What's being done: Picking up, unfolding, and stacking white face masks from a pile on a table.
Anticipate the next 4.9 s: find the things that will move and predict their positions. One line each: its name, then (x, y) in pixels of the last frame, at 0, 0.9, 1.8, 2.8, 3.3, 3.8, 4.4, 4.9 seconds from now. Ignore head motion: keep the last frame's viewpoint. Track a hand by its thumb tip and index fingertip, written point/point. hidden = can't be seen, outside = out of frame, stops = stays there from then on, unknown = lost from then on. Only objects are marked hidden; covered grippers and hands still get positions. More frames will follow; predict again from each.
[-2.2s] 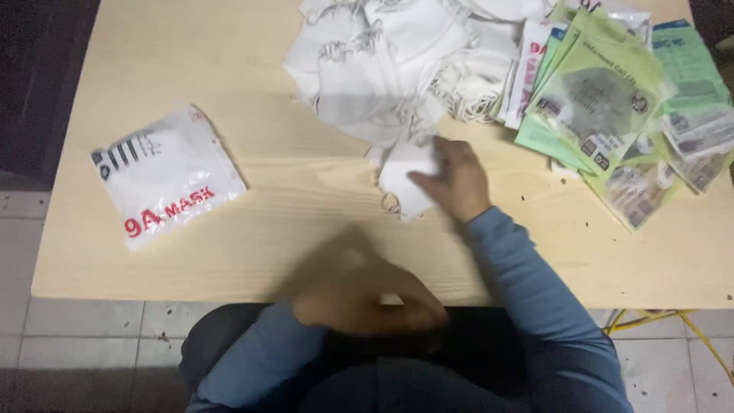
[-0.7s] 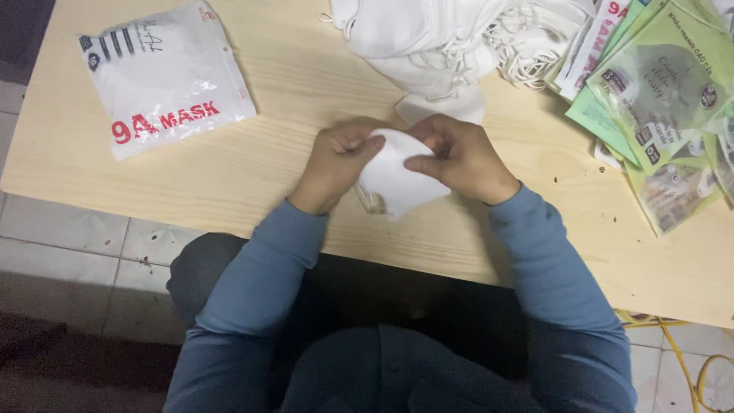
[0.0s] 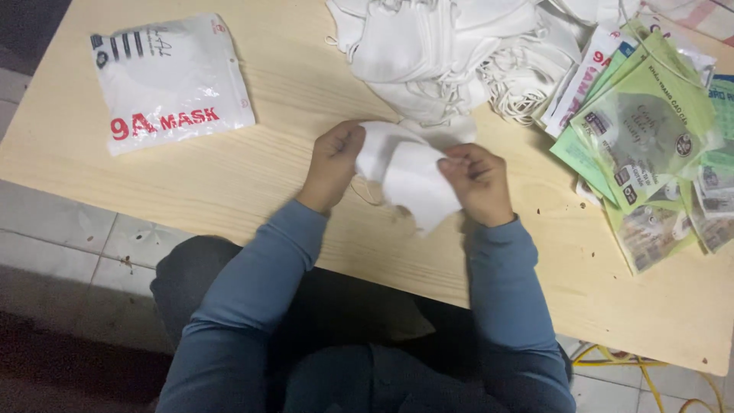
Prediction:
stack of white face masks: (384, 155) (356, 170) (304, 130) (351, 181) (407, 205) (395, 191) (404, 215) (397, 194)
bunch of folded white masks: (396, 44) (396, 44) (425, 108) (453, 190) (453, 169) (451, 163) stops
white face mask: hidden hidden hidden hidden (460, 175) (469, 179) (408, 212) hidden
left hand: (362, 130)/(373, 129) (326, 128)/(334, 133) (276, 108)/(281, 95) (336, 141)/(347, 136) (395, 169)/(406, 165) (383, 158)/(394, 154) (399, 169)/(412, 173) (391, 156)/(402, 148)
right hand: (441, 163)/(446, 153) (449, 154)/(449, 147) (458, 99)/(485, 79) (464, 163)/(464, 134) (454, 175)/(475, 152) (488, 161)/(502, 154) (408, 205)/(422, 173) (459, 179)/(487, 156)

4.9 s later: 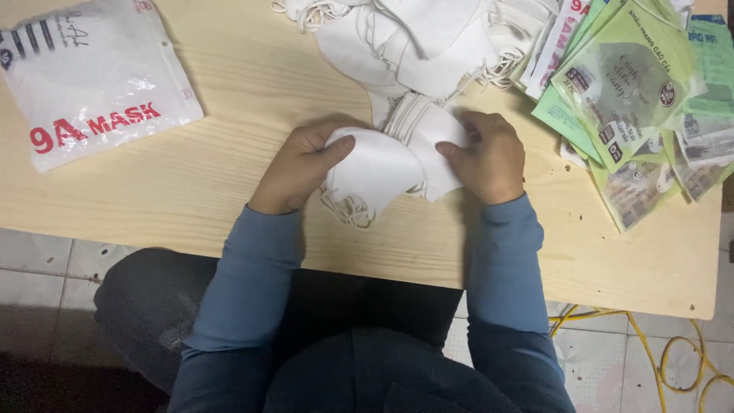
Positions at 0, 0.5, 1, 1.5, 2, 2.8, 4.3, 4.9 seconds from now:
stack of white face masks: (370, 172) (368, 169) (383, 185) (378, 189) (369, 177) (374, 198) (377, 188) (372, 190)
white face mask: (438, 147) (467, 122) (388, 181) hidden hidden hidden hidden hidden
left hand: (358, 129)/(369, 118) (353, 129)/(364, 118) (370, 141)/(383, 134) (375, 154)/(379, 142) (355, 151)/(357, 126) (367, 151)/(368, 153) (354, 161)/(351, 153) (351, 164)/(348, 152)
right hand: (437, 147)/(465, 118) (505, 107)/(514, 110) (396, 155)/(403, 145) (399, 150)/(401, 142) (442, 143)/(458, 121) (381, 162)/(382, 148) (560, 192)/(575, 184) (495, 172)/(499, 156)

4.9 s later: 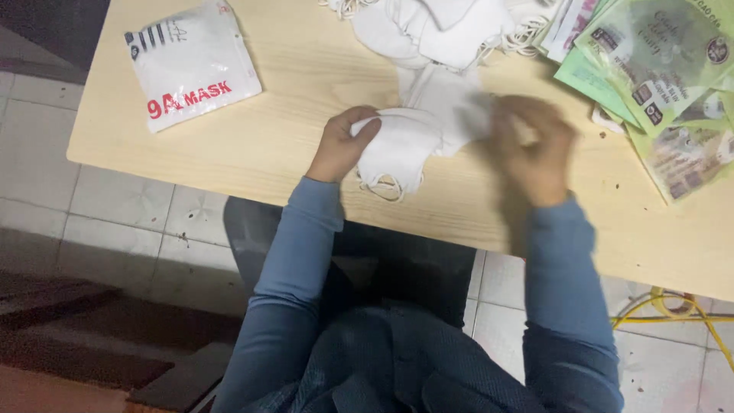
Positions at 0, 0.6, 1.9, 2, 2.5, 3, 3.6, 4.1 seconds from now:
white face mask: hidden hidden hidden (439, 97) (476, 85) (404, 149) hidden hidden
white face mask: hidden hidden hidden hidden hidden hidden (441, 101) (473, 104)
left hand: (378, 123)/(377, 116) (370, 130)/(377, 115) (385, 117)/(388, 112) (383, 120)/(388, 110) (372, 123)/(381, 119) (388, 119)/(390, 119) (388, 122)/(389, 119) (382, 116)/(391, 111)
right hand: (499, 117)/(502, 102) (439, 121)/(467, 84) (438, 97)/(450, 80) (439, 105)/(461, 80) (519, 67)/(523, 67) (431, 106)/(433, 99) (444, 109)/(465, 84) (503, 80)/(512, 68)

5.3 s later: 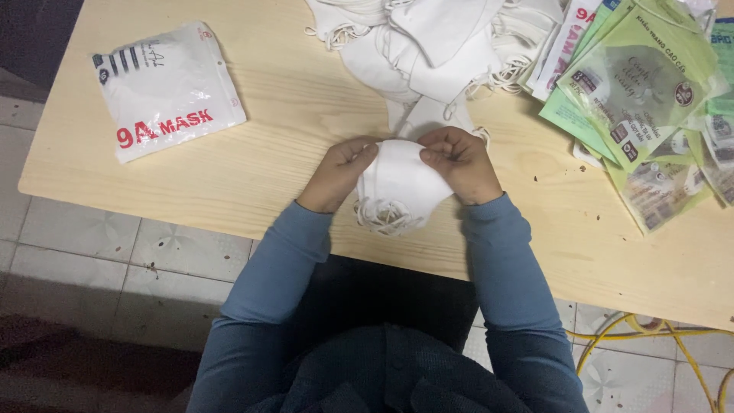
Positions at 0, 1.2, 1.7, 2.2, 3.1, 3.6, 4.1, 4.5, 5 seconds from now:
bunch of folded white masks: (445, 21) (445, 21) (445, 21) (445, 13) (483, 131) (493, 126) stops
white face mask: hidden (466, 117) (403, 185) hidden hidden hidden hidden hidden hidden
white face mask: hidden hidden hidden hidden hidden hidden (469, 133) (469, 134) (428, 178)
left hand: (378, 139)/(389, 140) (377, 155)/(389, 150) (392, 156)/(392, 151) (378, 159)/(382, 151) (397, 159)/(403, 146) (399, 145)/(406, 144) (395, 150)/(399, 150) (393, 147)/(399, 143) (387, 139)/(398, 137)
right hand: (420, 153)/(424, 141) (490, 116)/(499, 114) (415, 149)/(418, 140) (445, 18)/(492, 9) (520, 111)/(522, 104) (436, 154)/(439, 139) (469, 141)/(495, 111) (499, 122)/(506, 112) (442, 153)/(448, 144)

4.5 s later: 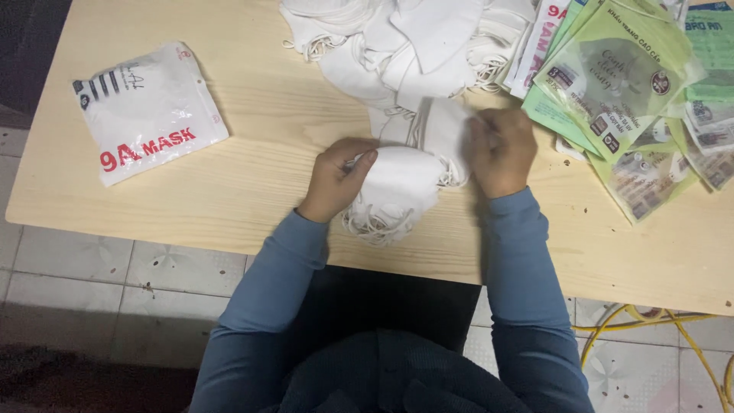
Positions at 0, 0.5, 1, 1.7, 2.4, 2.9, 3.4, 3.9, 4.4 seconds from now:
white face mask: (450, 135) (412, 181) hidden hidden hidden hidden hidden hidden hidden
white face mask: hidden hidden hidden (447, 134) (454, 125) (414, 171) (401, 181) hidden hidden
right hand: (478, 121)/(485, 111) (425, 156)/(430, 146) (432, 135)/(431, 129) (453, 130)/(468, 115) (490, 108)/(504, 106) (438, 140)/(442, 125) (414, 151)/(413, 142) (393, 165)/(395, 147) (418, 149)/(421, 143)

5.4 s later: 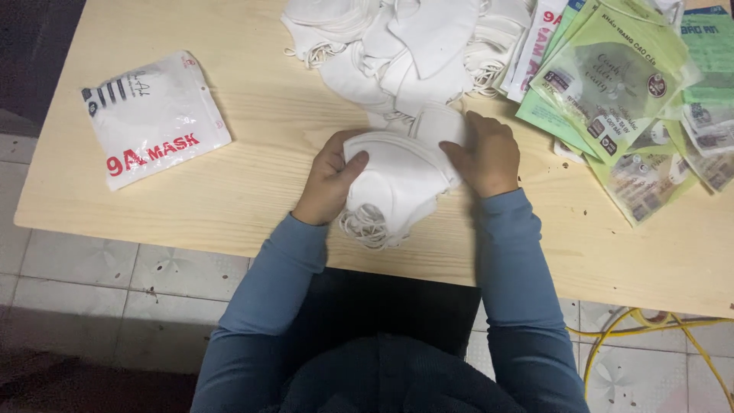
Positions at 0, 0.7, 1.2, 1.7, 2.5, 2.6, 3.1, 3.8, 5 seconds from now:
white face mask: (444, 131) (449, 147) (401, 184) hidden hidden hidden hidden hidden hidden
left hand: (362, 150)/(362, 126) (378, 162)/(387, 158) (376, 154)/(385, 157) (375, 154)/(385, 159) (375, 151)/(386, 157) (374, 151)/(386, 155) (375, 152)/(387, 153) (376, 154)/(386, 153) (374, 162)/(375, 131)
right hand: (444, 147)/(466, 117) (480, 119)/(480, 118) (444, 131)/(450, 118) (455, 140)/(465, 129) (420, 144)/(420, 140) (446, 131)/(444, 129) (449, 146)/(465, 122) (456, 141)/(464, 126) (452, 141)/(474, 111)

